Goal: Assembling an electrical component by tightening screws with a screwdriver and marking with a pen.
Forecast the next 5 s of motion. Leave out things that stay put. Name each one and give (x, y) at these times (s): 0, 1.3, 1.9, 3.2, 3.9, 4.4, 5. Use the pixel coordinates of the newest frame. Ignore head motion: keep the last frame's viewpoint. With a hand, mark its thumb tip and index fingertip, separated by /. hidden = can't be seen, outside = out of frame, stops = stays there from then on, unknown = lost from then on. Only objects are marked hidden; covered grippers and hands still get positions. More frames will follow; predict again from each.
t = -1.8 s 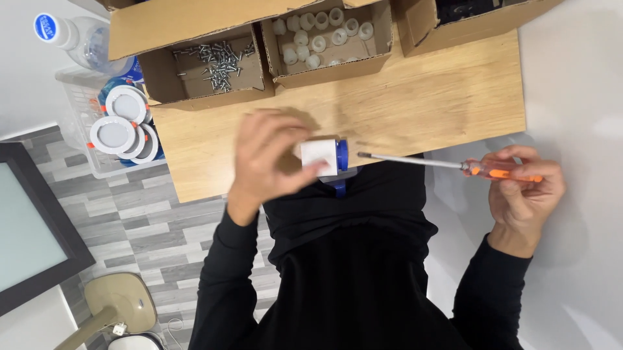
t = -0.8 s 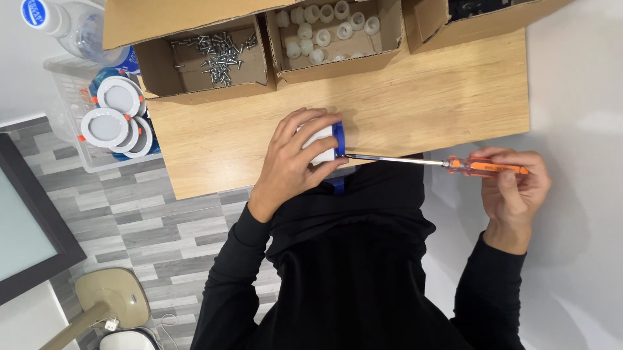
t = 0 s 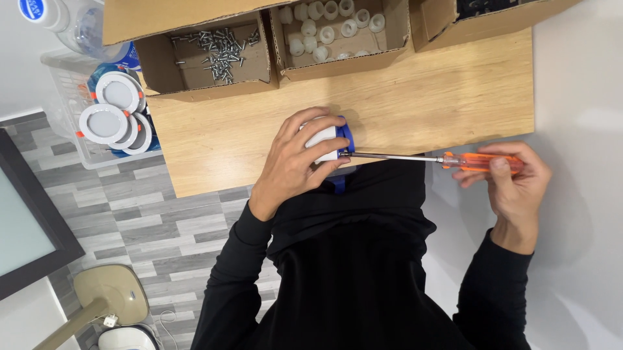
right hand: (493, 156)/(483, 152) (484, 157)/(480, 152) (485, 162)/(480, 153) (482, 160)/(484, 144) (485, 139)/(477, 134) (481, 155)/(485, 139) (492, 149)/(482, 135)

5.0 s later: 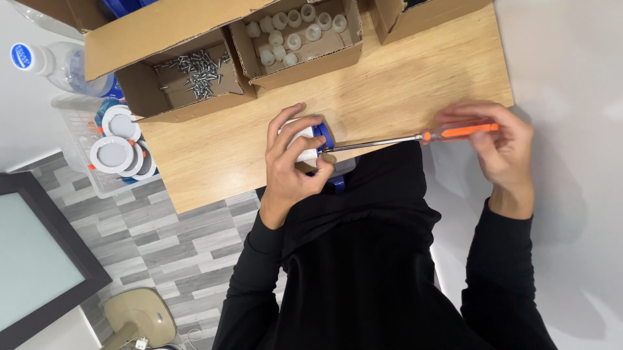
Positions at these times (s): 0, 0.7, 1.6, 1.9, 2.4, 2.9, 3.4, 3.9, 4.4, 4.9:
orange-handled screwdriver: (417, 138) (421, 142) (431, 145) (439, 129) (416, 101) (389, 93) (380, 92) stops
white plastic socket housing: (302, 142) (306, 145) (306, 148) (300, 145) (300, 145) (300, 145) (302, 144) (296, 147) (264, 141) (254, 134)
blue and black socket insert: (323, 136) (325, 138) (325, 142) (321, 139) (321, 139) (321, 139) (322, 136) (327, 139) (332, 134) (341, 129)
small metal screw: (322, 151) (324, 153) (327, 149) (303, 141) (195, 90) hidden hidden hidden hidden hidden
left hand: (318, 153)/(321, 147) (323, 156)/(323, 150) (328, 152)/(324, 152) (305, 146)/(298, 148) (192, 86)/(183, 100) (310, 138)/(297, 125) (318, 158)/(306, 131) (312, 157)/(300, 127) (282, 142)/(276, 124) (314, 126)/(331, 115)
right hand: (467, 128)/(457, 116) (457, 152)/(469, 147) (477, 150)/(477, 138) (494, 135)/(491, 128) (460, 102)/(462, 98) (415, 95)/(422, 89) (369, 129)/(376, 106) (320, 161)/(312, 114) (325, 156)/(325, 111) (335, 157)/(338, 104)

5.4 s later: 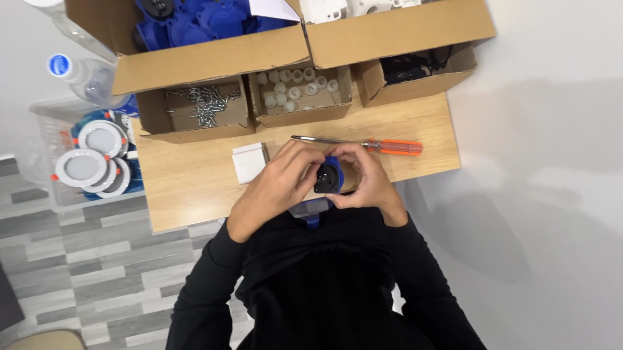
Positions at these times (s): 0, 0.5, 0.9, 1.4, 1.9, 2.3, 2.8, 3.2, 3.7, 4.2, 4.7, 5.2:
orange-handled screwdriver: (358, 144) (358, 144) (358, 144) (358, 144) (358, 144) (357, 144) (369, 153) (362, 207) (345, 213) (345, 210) (348, 209) (350, 206)
blue and black socket insert: (329, 176) (331, 172) (330, 171) (330, 175) (311, 202) (310, 194) (313, 184) (312, 177) (306, 165) stops
thin black rubber gasket: (324, 163) (340, 93) (417, 68) hidden hidden hidden hidden hidden hidden hidden hidden hidden
left hand: (318, 166)/(328, 160) (342, 96)/(351, 96) (421, 61)/(424, 63) (313, 183)/(312, 179) (291, 193)/(318, 175) (291, 184)/(301, 170) (293, 188)/(314, 157) (286, 167)/(306, 158) (284, 149)/(305, 144) (284, 151)/(307, 143) (292, 151)/(314, 153) (285, 150)/(309, 155)
right hand: (323, 199)/(333, 155) (330, 193)/(343, 151) (330, 193)/(342, 153) (329, 199)/(338, 154) (307, 229)/(313, 181) (334, 170)/(344, 146) (367, 155)/(360, 151) (363, 209)/(359, 187) (346, 220)/(336, 195) (347, 216)/(336, 197) (348, 212)/(336, 193) (349, 208)/(335, 191)

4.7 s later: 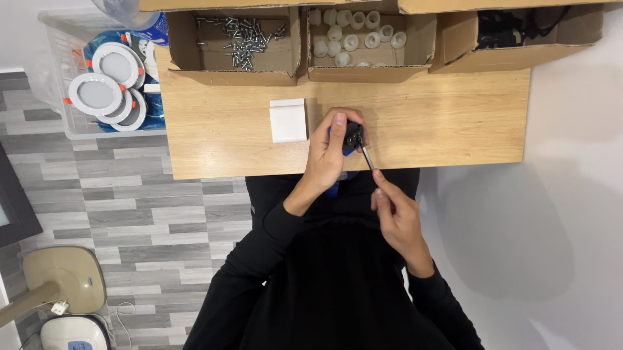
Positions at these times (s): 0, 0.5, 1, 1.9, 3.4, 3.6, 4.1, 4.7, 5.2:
orange-handled screwdriver: (379, 187) (382, 183) (379, 182) (376, 182) (367, 188) stops
left hand: (339, 116)/(364, 122) (332, 114)/(358, 124) (329, 114)/(355, 123) (330, 111)/(356, 120) (329, 118)/(355, 129) stops
right hand: (383, 192)/(375, 169) (385, 188)/(375, 167) (382, 186)/(374, 166) (378, 188)/(369, 168) (368, 194)/(362, 172) stops

